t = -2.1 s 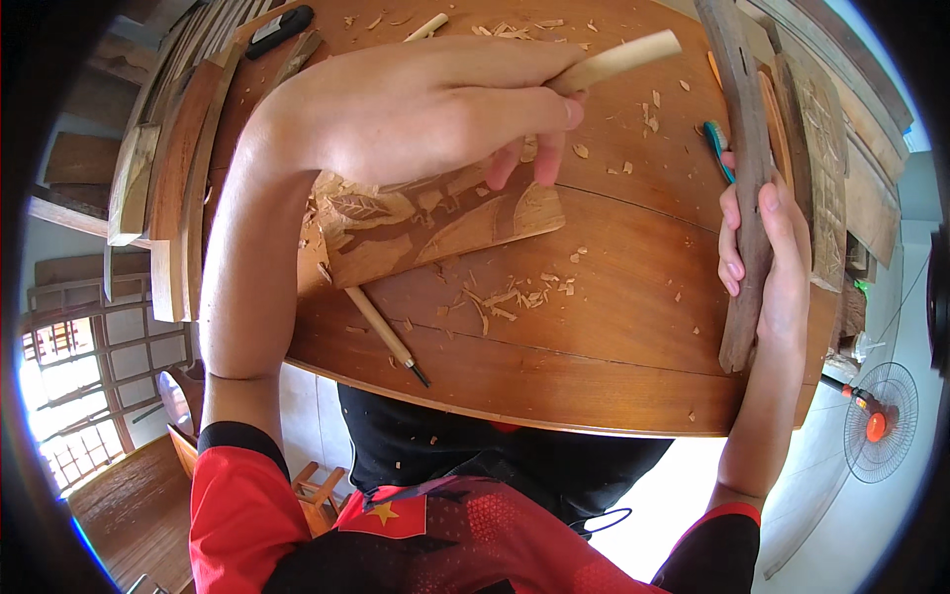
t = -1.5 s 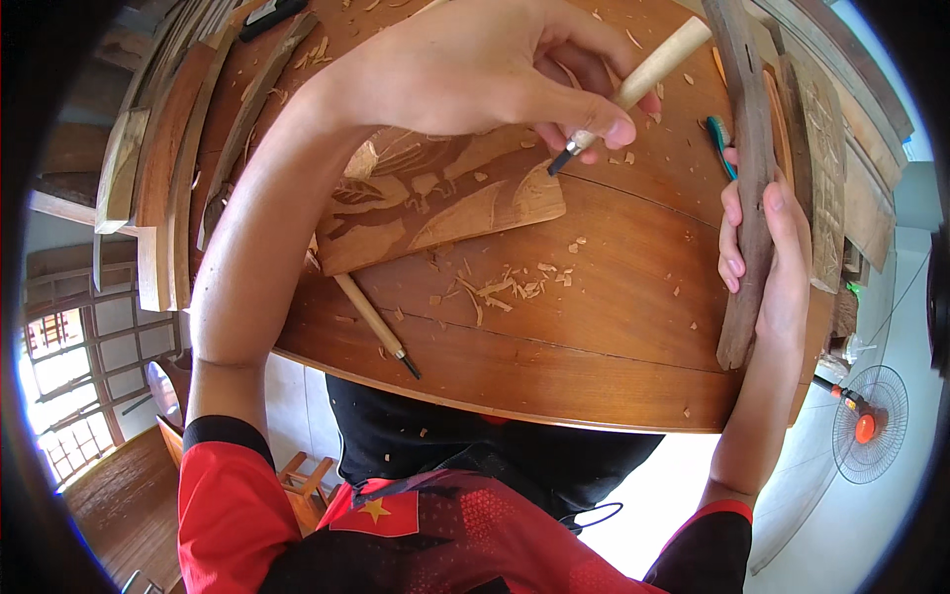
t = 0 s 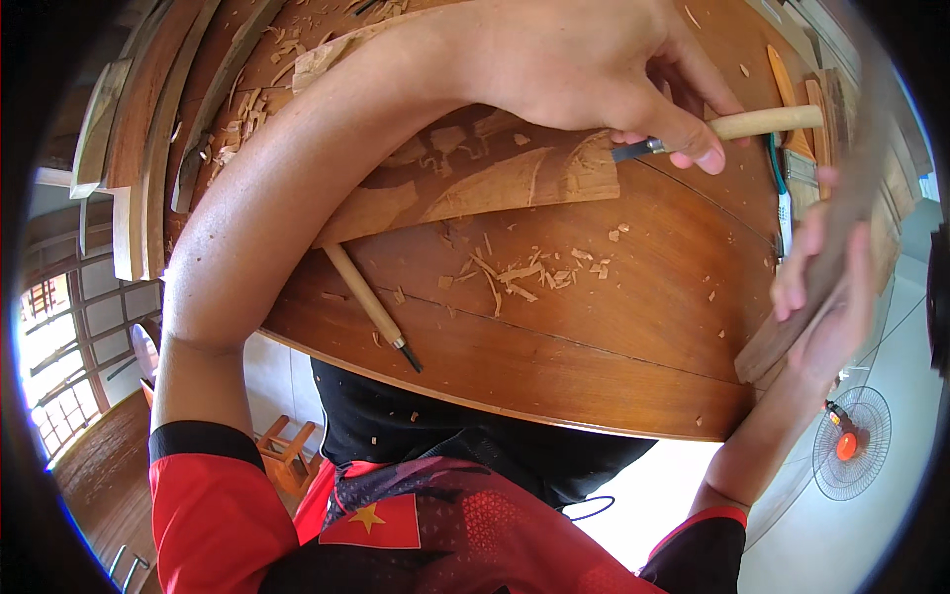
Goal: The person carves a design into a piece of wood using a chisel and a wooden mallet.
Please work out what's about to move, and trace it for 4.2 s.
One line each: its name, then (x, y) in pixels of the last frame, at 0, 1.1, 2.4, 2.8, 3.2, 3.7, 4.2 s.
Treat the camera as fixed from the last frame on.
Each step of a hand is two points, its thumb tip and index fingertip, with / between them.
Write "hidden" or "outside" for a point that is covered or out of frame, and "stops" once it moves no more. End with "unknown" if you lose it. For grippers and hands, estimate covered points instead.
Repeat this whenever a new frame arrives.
chisel with pale wooden handle: (720, 129) (706, 141) (716, 113) (713, 123) (699, 122) (697, 130) (684, 150)
long dark wooden mallet stick: (848, 215) (856, 210) (838, 202) (847, 212) (807, 190) (848, 220) (851, 235)
left hand: (723, 167)/(733, 140) (699, 169)/(695, 144) (734, 147)/(735, 133) (717, 164)/(737, 132) (700, 157)/(694, 141) (702, 160)/(691, 147) (693, 169)/(679, 152)
right hand: (861, 218)/(812, 164) (853, 210)/(801, 180) (857, 215)/(800, 176) (866, 217)/(813, 171) (827, 200)/(778, 160) (838, 204)/(791, 167) (876, 221)/(834, 160)

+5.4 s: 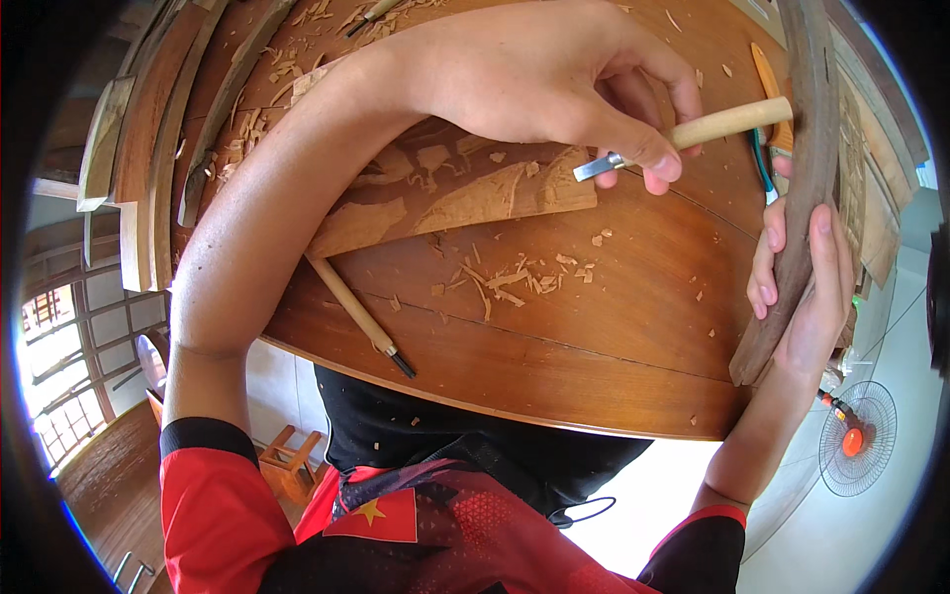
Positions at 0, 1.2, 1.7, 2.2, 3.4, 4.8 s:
chisel with pale wooden handle: (684, 135) (679, 164) (666, 170) (638, 178) (669, 183) (652, 191)
long dark wooden mallet stick: (812, 186) (812, 306) (778, 312) (725, 314) (770, 357) (778, 375)
left hand: (693, 189)/(698, 162) (652, 188)/(647, 175) (650, 197)/(630, 186) (624, 203)/(600, 183) (648, 213)/(636, 192) (643, 222)/(613, 203)
right hand: (833, 198)/(782, 156) (834, 315)/(790, 267) (826, 342)/(791, 293) (780, 336)/(738, 298) (776, 377)/(737, 326) (805, 390)/(772, 332)

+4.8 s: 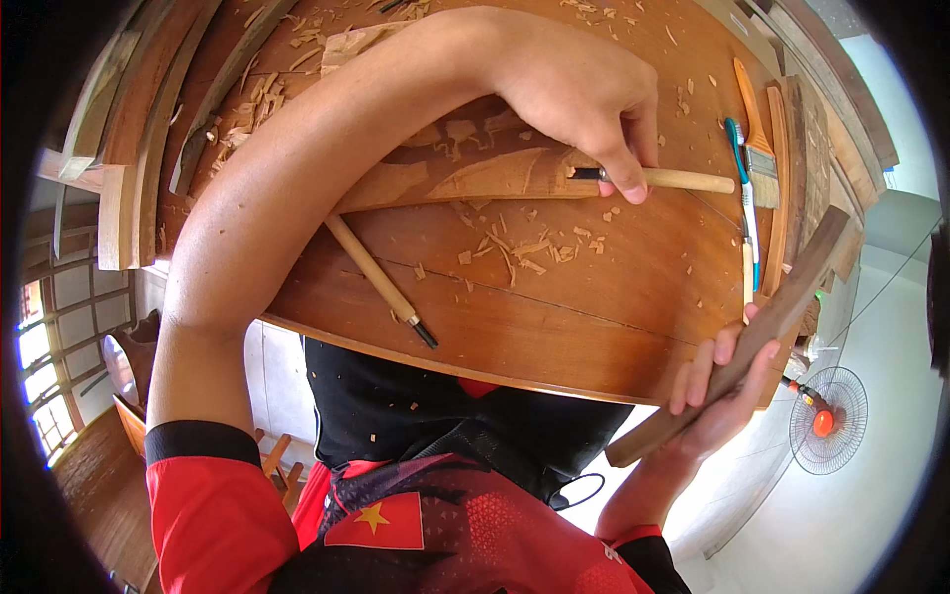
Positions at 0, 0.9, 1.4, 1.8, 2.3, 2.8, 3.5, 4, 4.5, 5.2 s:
chisel with pale wooden handle: (653, 177) (644, 186) (643, 200) (680, 158) (664, 165) (656, 167) (645, 173) (649, 176) (647, 186) (530, 69)
long dark wooden mallet stick: (758, 339) (735, 341) (698, 329) (704, 308) (711, 316) (706, 317) (707, 312) (770, 334) (736, 352) (739, 182)
left hand: (647, 201)/(617, 187) (636, 214)/(609, 193) (618, 226)/(614, 213) (662, 188)/(658, 182) (647, 186)/(635, 174) (640, 193)/(629, 175) (630, 198)/(615, 181) (625, 201)/(615, 180) (604, 208)/(594, 188) (455, 129)/(478, 123)
right hand: (784, 349)/(751, 303) (738, 343)/(699, 306) (708, 342)/(668, 306) (710, 336)/(670, 295) (733, 348)/(693, 308) (752, 353)/(713, 309) (722, 328)/(684, 298) (775, 343)/(738, 304) (748, 358)/(711, 316) (761, 173)/(701, 150)

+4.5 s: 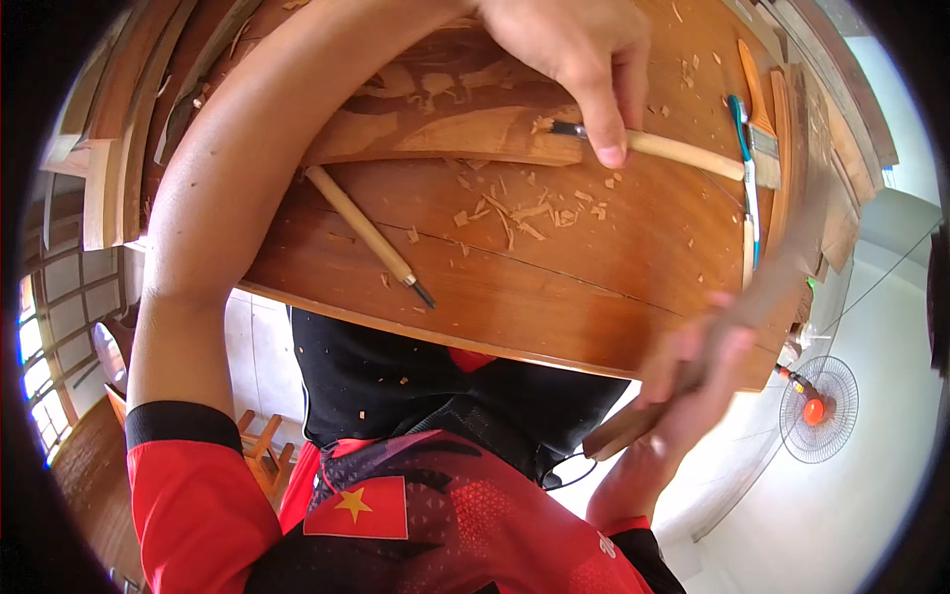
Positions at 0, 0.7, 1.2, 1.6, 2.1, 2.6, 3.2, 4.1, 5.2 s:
chisel with pale wooden handle: (649, 144) (530, 21) (571, 37) (611, 58) (648, 103) outside (618, 31) (592, 22) (606, 31)
long dark wooden mallet stick: (738, 322) (743, 147) (699, 120) (699, 120) (690, 102) (690, 115) (694, 125) (695, 132) (764, 70)
left hand: (605, 164)/(593, 147) (449, 76)/(473, 74) (538, 99)/(548, 65) (571, 106)/(588, 73) (601, 141)/(619, 109) (581, 36)/(602, 28) (574, 58)/(607, 53) (563, 64)/(602, 42) (569, 71)/(582, 62)
right hand: (751, 328)/(711, 284) (766, 138)/(704, 114) (715, 87)/(659, 86) (718, 92)/(659, 90) (710, 98)/(658, 103) (714, 97)/(652, 96) (714, 95)/(651, 94) (717, 95)/(652, 94) (795, 199)/(814, 128)

